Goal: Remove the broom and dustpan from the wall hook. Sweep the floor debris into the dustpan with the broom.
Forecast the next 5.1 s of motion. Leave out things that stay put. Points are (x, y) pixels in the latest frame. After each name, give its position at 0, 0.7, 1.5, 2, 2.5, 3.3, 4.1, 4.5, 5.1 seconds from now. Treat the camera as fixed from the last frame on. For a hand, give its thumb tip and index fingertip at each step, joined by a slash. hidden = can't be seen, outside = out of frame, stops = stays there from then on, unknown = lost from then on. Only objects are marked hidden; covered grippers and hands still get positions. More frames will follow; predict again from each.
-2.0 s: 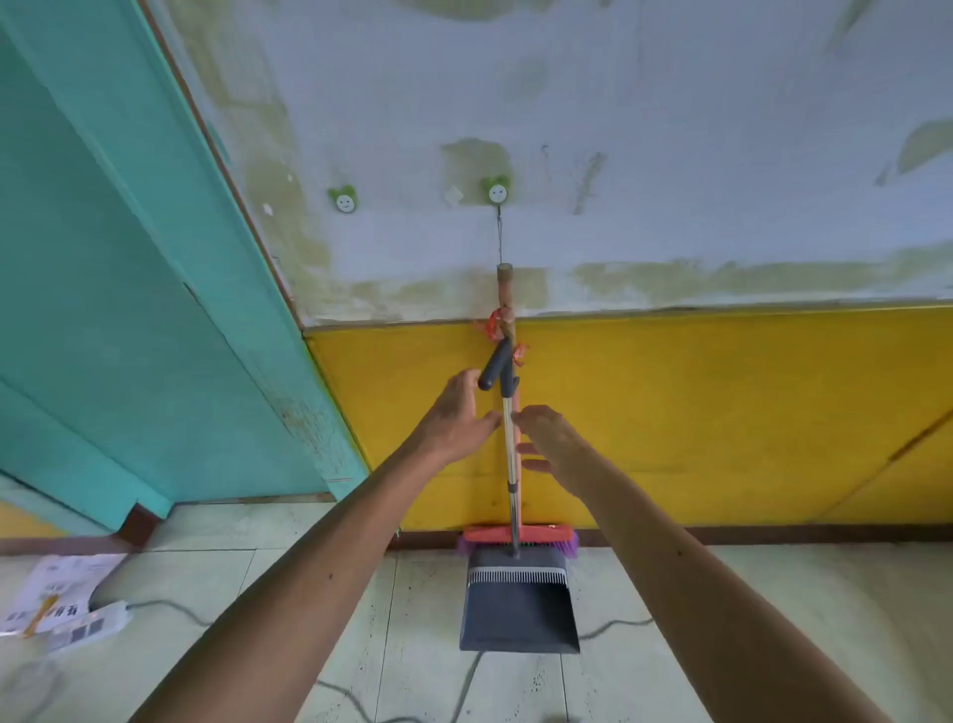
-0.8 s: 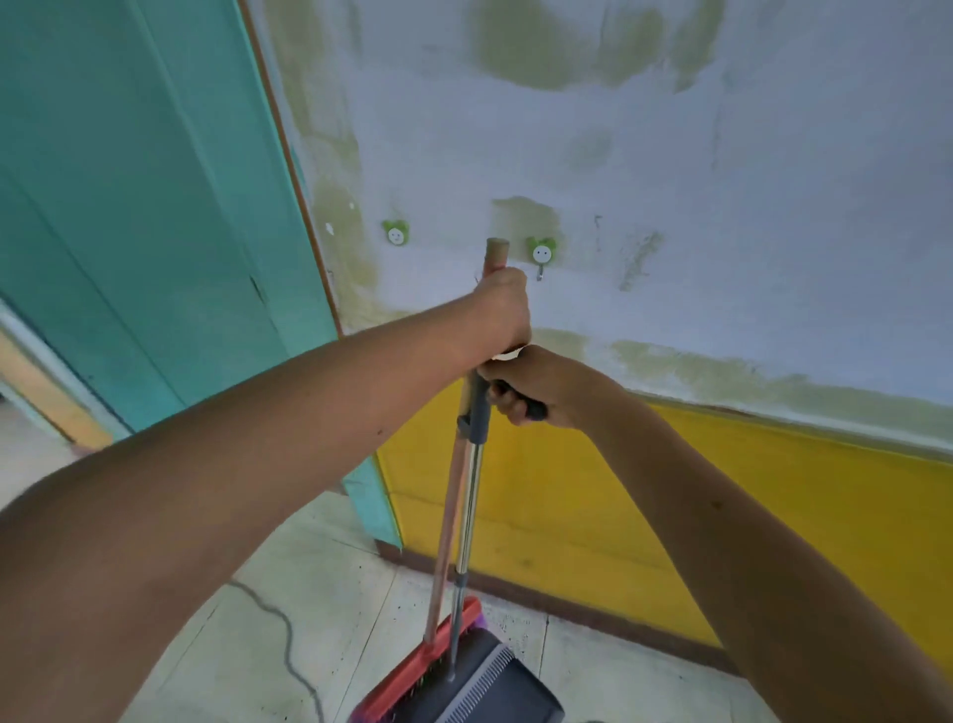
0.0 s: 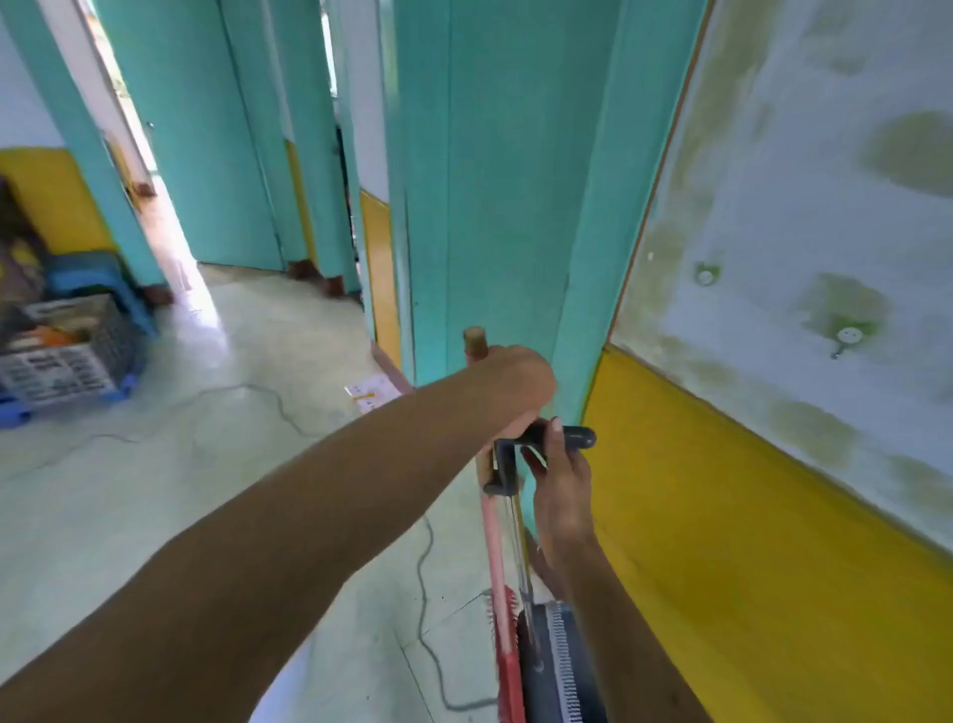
red broom with wooden handle: (493, 552) outside hidden hidden hidden hidden hidden hidden hidden
gray long-handled dustpan: (558, 663) outside outside outside hidden hidden hidden hidden hidden
left hand: (494, 431)/(486, 429) outside unknown
right hand: (545, 417)/(519, 419) (284, 632)/(297, 654) unknown

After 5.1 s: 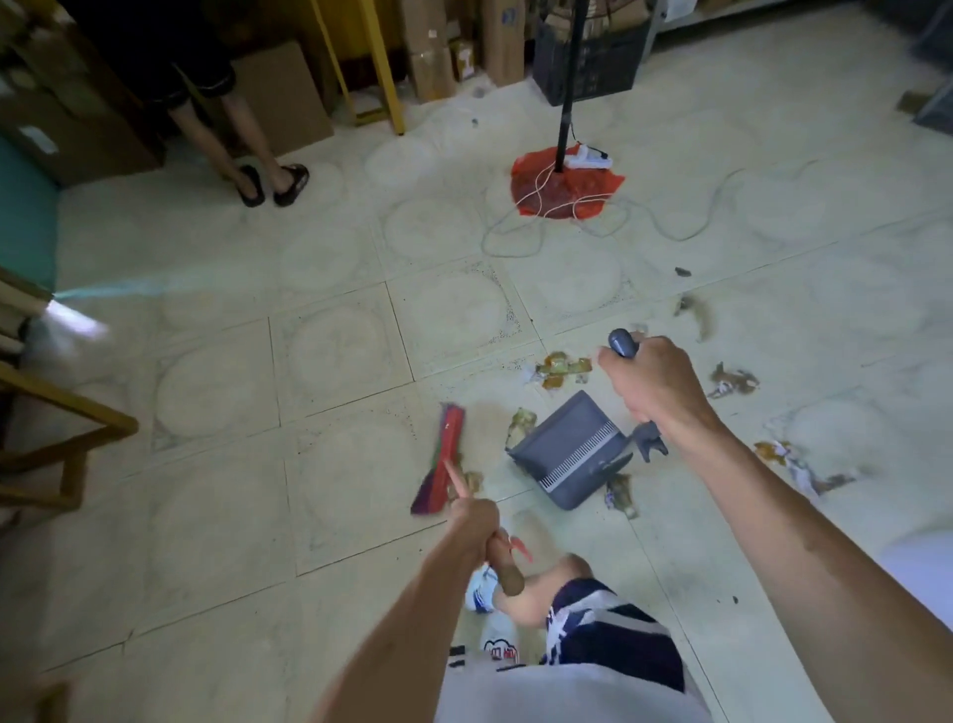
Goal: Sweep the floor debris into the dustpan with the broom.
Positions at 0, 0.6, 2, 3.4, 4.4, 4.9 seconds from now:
red broom with wooden handle: (457, 480) (615, 482) (774, 232) outside (799, 364) (720, 404)
gray long-handled dustpan: (570, 450) (858, 474) (933, 228) outside outside outside
tape and cardboard scraps: (524, 426) (612, 421) (612, 421) (612, 421) (843, 384) (744, 389)
left hand: (477, 524)/(484, 517) (604, 535)/(620, 539) (746, 255)/(743, 254) outside/(949, 361) (754, 306)/(790, 339) (664, 342)/(681, 356)
right hand: (603, 351)/(615, 379) (885, 363)/(910, 386) outside outside outside outside

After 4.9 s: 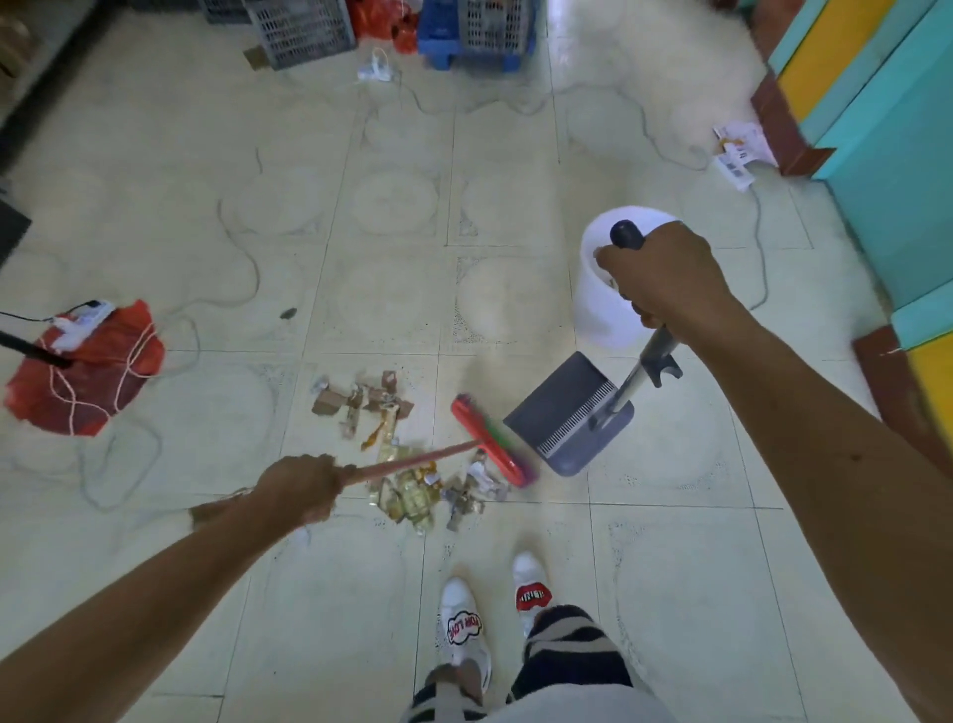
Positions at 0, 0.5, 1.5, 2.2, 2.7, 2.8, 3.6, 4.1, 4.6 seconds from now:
red broom with wooden handle: (414, 461) (338, 484) (244, 428) (189, 522) (254, 582) (254, 583) (381, 450) (384, 456) (245, 520)
gray long-handled dustpan: (569, 414) (590, 463) (379, 423) (404, 423) (456, 441) (479, 434) (533, 429) (530, 440) (474, 448)
tape and cardboard scraps: (405, 477) (368, 497) (304, 444) (278, 452) (336, 466) (365, 457) (395, 443) (390, 469) (337, 507)
left hand: (322, 488)/(349, 468) (225, 490)/(281, 469) (196, 480)/(197, 491) (176, 582)/(176, 588) (242, 652)/(239, 655) (226, 665)/(234, 670) (332, 504)/(336, 492) (330, 518)/(334, 501) (183, 617)/(188, 577)
right hand: (613, 258)/(626, 272) (593, 285)/(624, 302) (355, 319)/(373, 322) (364, 350)/(383, 347) (416, 371)/(440, 364) (433, 368)/(460, 364) (509, 383)/(539, 373) (516, 393)/(547, 387) (443, 407)/(475, 409)

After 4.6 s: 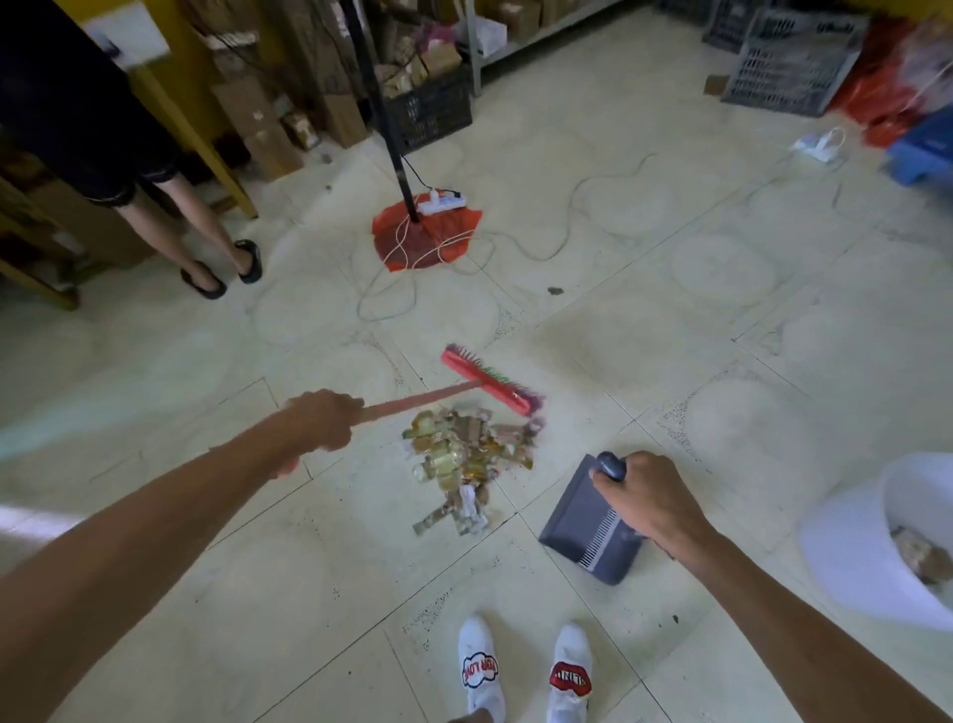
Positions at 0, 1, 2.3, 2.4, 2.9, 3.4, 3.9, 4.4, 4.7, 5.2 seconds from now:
red broom with wooden handle: (412, 402) (434, 494) (524, 497) (500, 492) (484, 565) (545, 523) (565, 419) (608, 446) (607, 480) (603, 421)
gray long-handled dustpan: (591, 525) (538, 466) (630, 503) (631, 506) (621, 510) (628, 514) (660, 510) (708, 495) (703, 512) (705, 535)
tape and cardboard scraps: (465, 456) (477, 439) (630, 481) (600, 490) (589, 502) (612, 509) (645, 481) (701, 462) (697, 484) (699, 496)
left hand: (340, 421)/(361, 402) (420, 555)/(423, 554) (474, 559)/(471, 553) (442, 573)/(442, 565) (486, 632)/(498, 631) (516, 589)/(514, 578) (536, 468)/(539, 470) (567, 467)/(568, 466) (562, 503)/(562, 502) (558, 446)/(557, 450)
right hand: (599, 469)/(622, 498) (582, 392)/(609, 396) (631, 425)/(658, 432) (631, 427)/(656, 433) (613, 439)/(639, 444) (618, 439)/(642, 446) (666, 441)/(691, 454) (756, 435)/(775, 454) (732, 437)/(749, 461) (779, 484)/(795, 506)

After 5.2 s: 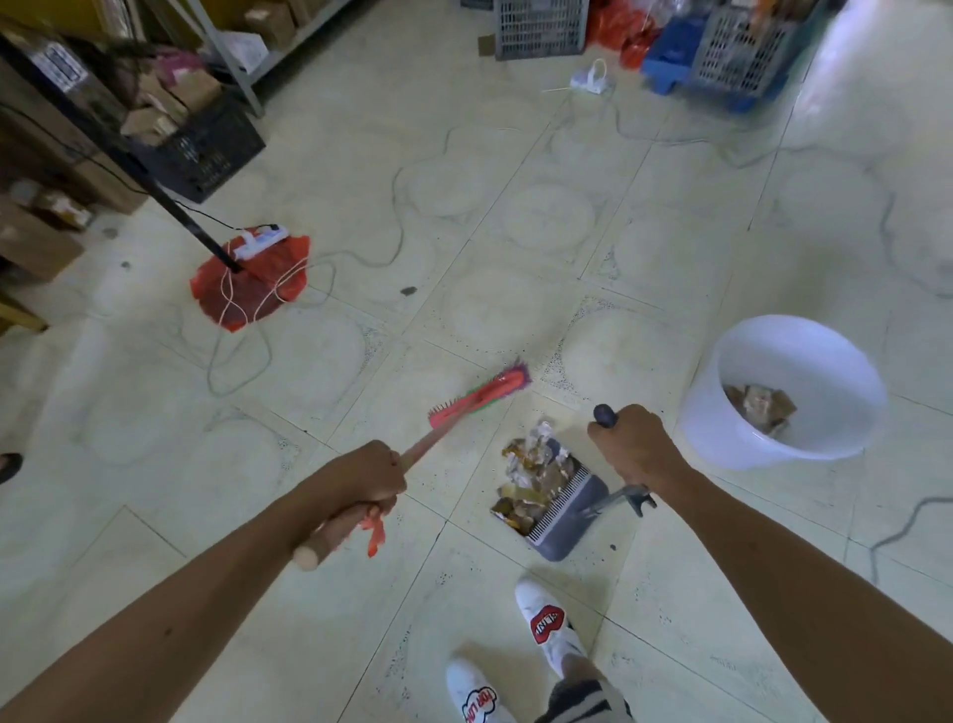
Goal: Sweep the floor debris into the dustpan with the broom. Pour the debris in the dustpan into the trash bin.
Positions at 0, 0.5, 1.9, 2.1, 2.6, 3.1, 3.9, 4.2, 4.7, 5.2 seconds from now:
red broom with wooden handle: (429, 440) (530, 523) outside outside outside (931, 453) outside outside outside outside
gray long-handled dustpan: (554, 507) (591, 520) outside outside outside outside outside outside outside outside
tape and cardboard scraps: (532, 477) (556, 521) (760, 371) (855, 409) (892, 440) (828, 430) (849, 432) (829, 427) (799, 419) (799, 419)
left hand: (392, 485)/(392, 490) (501, 571)/(507, 572) (927, 535)/outside outside outside (796, 436)/(819, 468) (834, 439)/(863, 467) (834, 433)/(878, 483) (858, 477)/(902, 501) outside
right hand: (599, 430)/(612, 448) (621, 442)/(646, 461) outside outside outside outside outside outside outside outside

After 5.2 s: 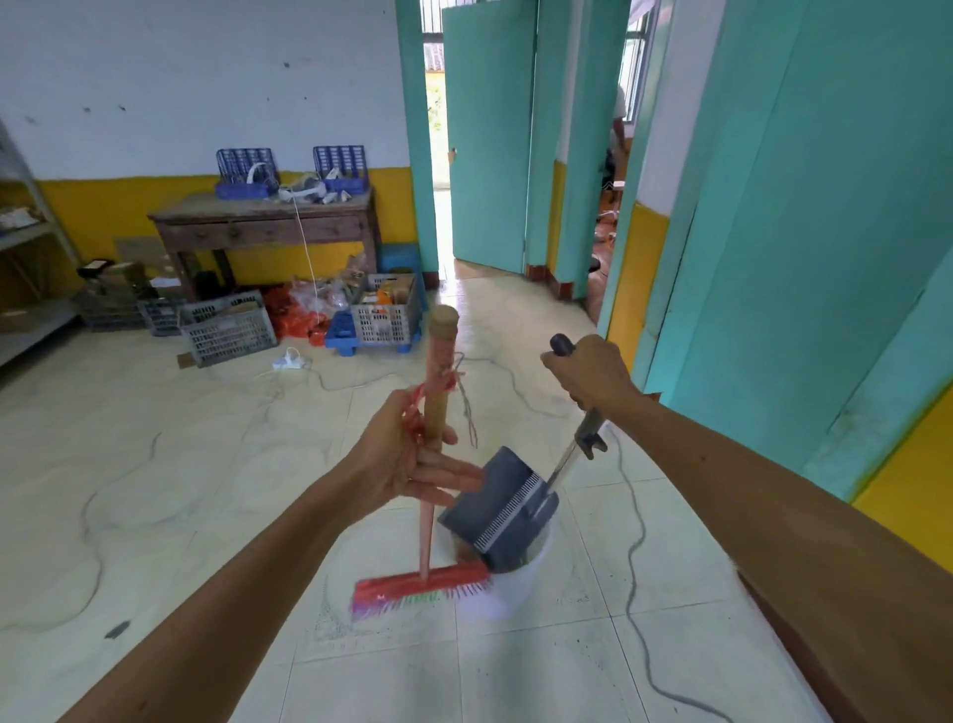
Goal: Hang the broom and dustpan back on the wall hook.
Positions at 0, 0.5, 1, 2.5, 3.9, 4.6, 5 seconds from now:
red broom with wooden handle: (429, 499) (533, 453) (644, 452) outside outside outside outside
gray long-handled dustpan: (500, 508) (602, 529) (703, 550) outside outside outside outside
left hand: (418, 396)/(453, 449) (555, 358)/(541, 375) (685, 320)/(667, 332) outside outside outside outside
right hand: (547, 356)/(564, 369) (575, 302)/(576, 303) (735, 228)/(722, 238) outside outside outside outside

